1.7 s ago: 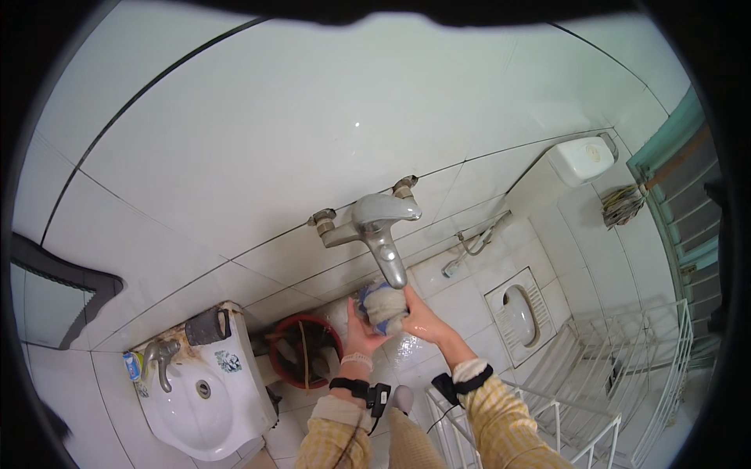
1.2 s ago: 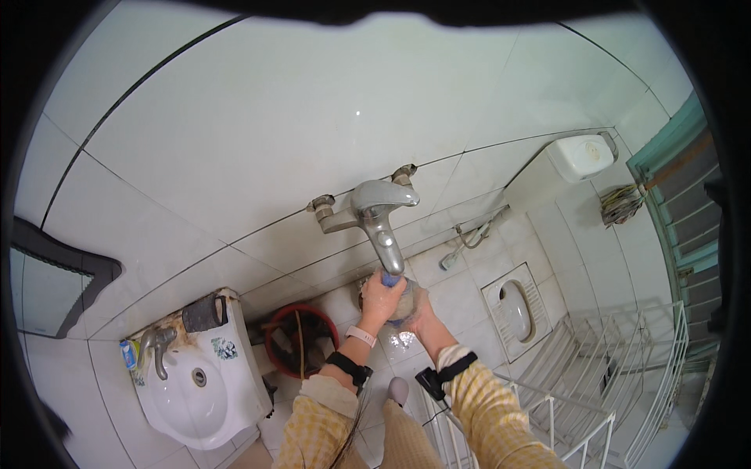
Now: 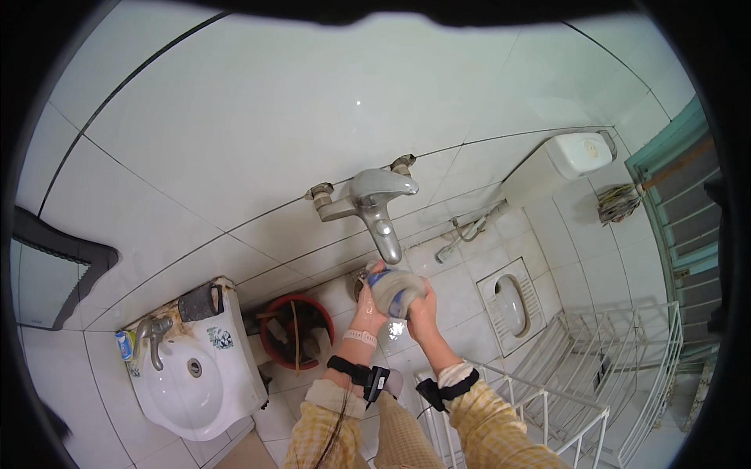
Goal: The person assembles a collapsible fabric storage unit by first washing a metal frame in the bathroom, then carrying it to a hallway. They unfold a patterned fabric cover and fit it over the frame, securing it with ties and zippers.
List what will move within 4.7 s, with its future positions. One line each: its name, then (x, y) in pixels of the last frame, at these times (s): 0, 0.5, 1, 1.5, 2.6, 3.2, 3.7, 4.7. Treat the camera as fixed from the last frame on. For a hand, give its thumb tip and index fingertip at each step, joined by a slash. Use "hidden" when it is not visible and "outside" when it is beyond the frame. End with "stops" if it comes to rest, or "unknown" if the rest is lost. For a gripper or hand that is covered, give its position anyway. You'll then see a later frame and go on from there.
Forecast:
blue and gray cloth: (395, 292) (387, 281) (374, 280) (415, 286) (378, 281) (373, 291) (376, 326) (437, 312)
left hand: (379, 264)/(393, 270) (377, 262)/(363, 264) (348, 267)/(372, 271) (392, 265)/(387, 258) (400, 275)/(386, 268) (367, 273)/(356, 270) (327, 315)/(355, 304) (413, 309)/(454, 310)
right hand: (403, 294)/(400, 281) (400, 258)/(391, 260) (376, 295)/(376, 262) (435, 279)/(421, 269) (430, 252)/(435, 230) (413, 296)/(438, 240) (406, 312)/(406, 291) (498, 283)/(451, 268)

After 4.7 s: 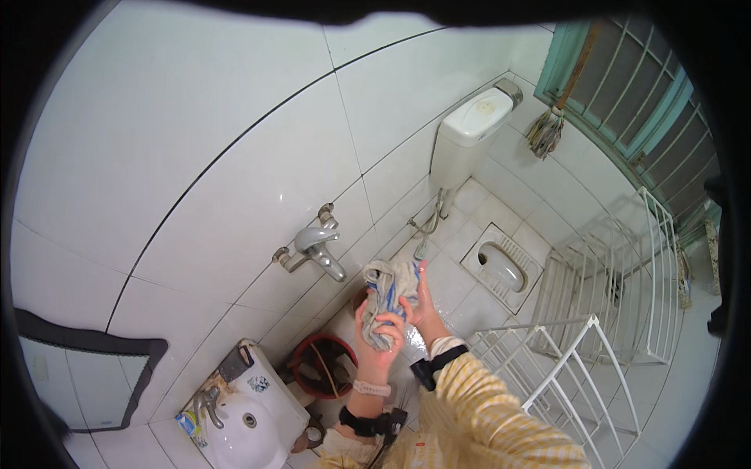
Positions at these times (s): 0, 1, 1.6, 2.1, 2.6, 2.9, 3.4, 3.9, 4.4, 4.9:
blue and gray cloth: (387, 299) (363, 286) (363, 301) (354, 318) (363, 306) (360, 288) (377, 306) (382, 332) (424, 367) (449, 352)
white tubular rack frame: (554, 381) (554, 381) (554, 381) (554, 381) (554, 381) (554, 381) (554, 381) (554, 381) (563, 440) outside
left hand: (363, 303)/(395, 293) (379, 293)/(374, 291) (365, 304)/(376, 307) (350, 318)/(359, 334) (370, 296)/(365, 305) (377, 295)/(368, 287) (391, 319)/(376, 303) (383, 332)/(381, 342) (427, 364)/(417, 374) (452, 349)/(442, 358)
right hand: (427, 260)/(391, 265) (357, 266)/(369, 257) (386, 262)/(388, 265) (345, 279)/(351, 280) (351, 268)/(354, 262) (366, 263)/(373, 258) (388, 282)/(395, 284) (502, 418)/(514, 416) (528, 431)/(516, 425) outside

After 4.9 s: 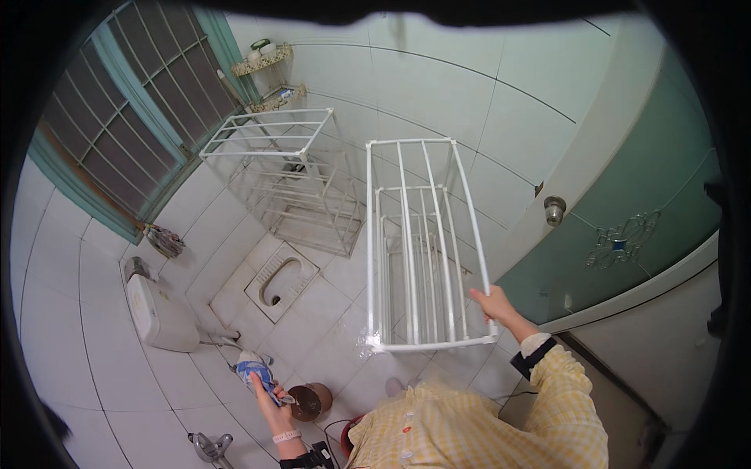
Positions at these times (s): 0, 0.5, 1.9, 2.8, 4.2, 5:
blue and gray cloth: (256, 374) (271, 262) (313, 136) hidden hidden hidden
white tubular rack frame: (425, 252) (456, 269) (456, 268) (492, 317) (627, 424) outside
left hand: (248, 374)/(266, 377) (262, 275)/(284, 265) (311, 153)/(306, 144) (402, 232)/(388, 240) (649, 372)/(643, 374) (678, 427)/(676, 423)
right hand: (473, 289)/(479, 299) (535, 285)/(542, 285) (492, 377)/(501, 383) (571, 420)/(558, 431) outside unknown

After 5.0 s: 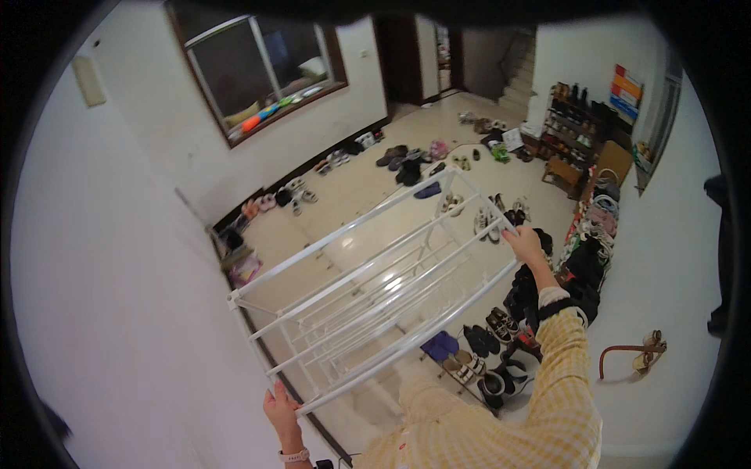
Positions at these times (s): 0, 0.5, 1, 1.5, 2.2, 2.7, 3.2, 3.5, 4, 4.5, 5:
white tubular rack frame: (370, 299) (387, 232) (416, 163) (471, 131) (528, 136) (547, 145) (555, 152) (560, 156) (560, 158) (564, 176) (564, 179)
left hand: (278, 381)/(282, 396) (290, 238)/(289, 249) (330, 133)/(328, 140) (400, 92)/(397, 97) (480, 91)/(477, 95) (513, 98)/(510, 101) (530, 103)/(525, 106) (537, 104)/(532, 106) (537, 102)/(533, 107) (533, 97)/(530, 101) (519, 68)/(520, 70)
right hand: (503, 233)/(511, 241) (493, 198)/(501, 210) (509, 155)/(510, 164) (540, 129)/(538, 139) (565, 132)/(564, 140) (572, 134)/(572, 143) (579, 143)/(576, 148) (586, 149)/(584, 158) (585, 151)/(585, 159) (589, 152)/(588, 161) (590, 158)/(593, 164)

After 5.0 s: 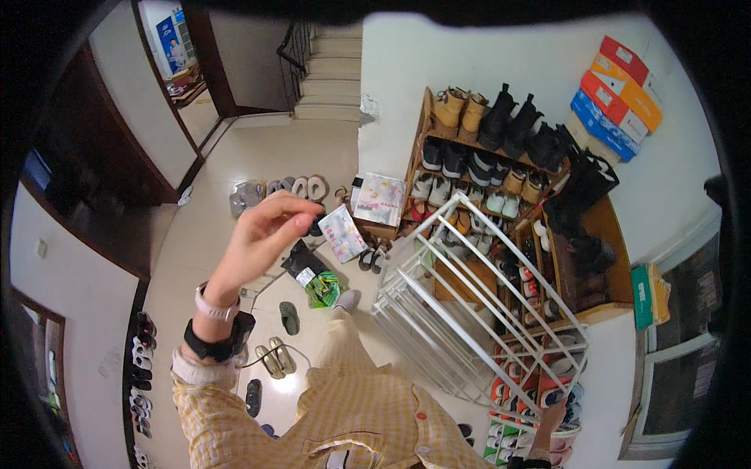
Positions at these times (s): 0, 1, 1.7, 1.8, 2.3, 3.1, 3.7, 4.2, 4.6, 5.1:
white tubular rack frame: (472, 314) (486, 330) stops
patterned fabric cover in clear plastic bag: (380, 198) (380, 198) (381, 199) (380, 193) (354, 175) (199, 366) (180, 397) (171, 393) (167, 386) (158, 370)
left hand: (301, 222)/(312, 215) (217, 87)/(216, 68) (297, 192)/(300, 185) (302, 191)/(307, 184) (326, 145)/(330, 143) (274, 319)/(272, 331) (261, 345)/(261, 337) (260, 326)/(254, 315) (255, 317)/(246, 306) (226, 310)/(229, 318)
right hand: (559, 399)/(562, 401) (336, 219)/(338, 223) (374, 214)/(370, 219) (373, 209)/(373, 212) (341, 210)/(348, 212) (183, 399)/(183, 408) (161, 404)/(158, 407) (147, 393)/(143, 393) (145, 395)/(140, 391) (145, 391)/(138, 397)

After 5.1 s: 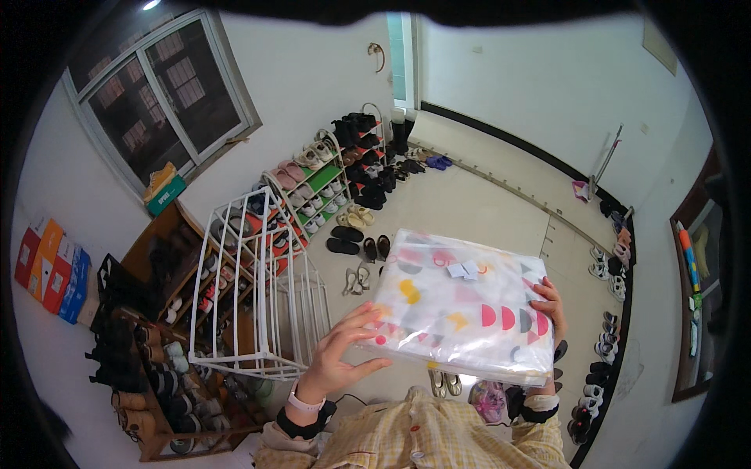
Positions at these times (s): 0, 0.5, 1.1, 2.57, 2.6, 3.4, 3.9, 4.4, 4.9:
patterned fabric cover in clear plastic bag: (461, 307) (458, 363) (442, 401) (454, 378) (458, 379) (439, 339) (434, 338) (440, 317) (446, 298)
left hand: (386, 357)/(376, 339) (380, 375)/(380, 368) (373, 401)/(370, 403) (368, 384)/(362, 391) (366, 381)/(360, 389) (338, 316)/(372, 311) (367, 312)/(377, 312) (342, 304)/(356, 302) (377, 301)/(387, 300)
right hand: (524, 314)/(533, 308) (507, 362)/(508, 349) (501, 395)/(494, 385) (515, 365)/(517, 352) (517, 364)/(518, 351) (508, 335)/(507, 329) (492, 339)/(490, 334) (497, 323)/(495, 321) (499, 317)/(497, 315)

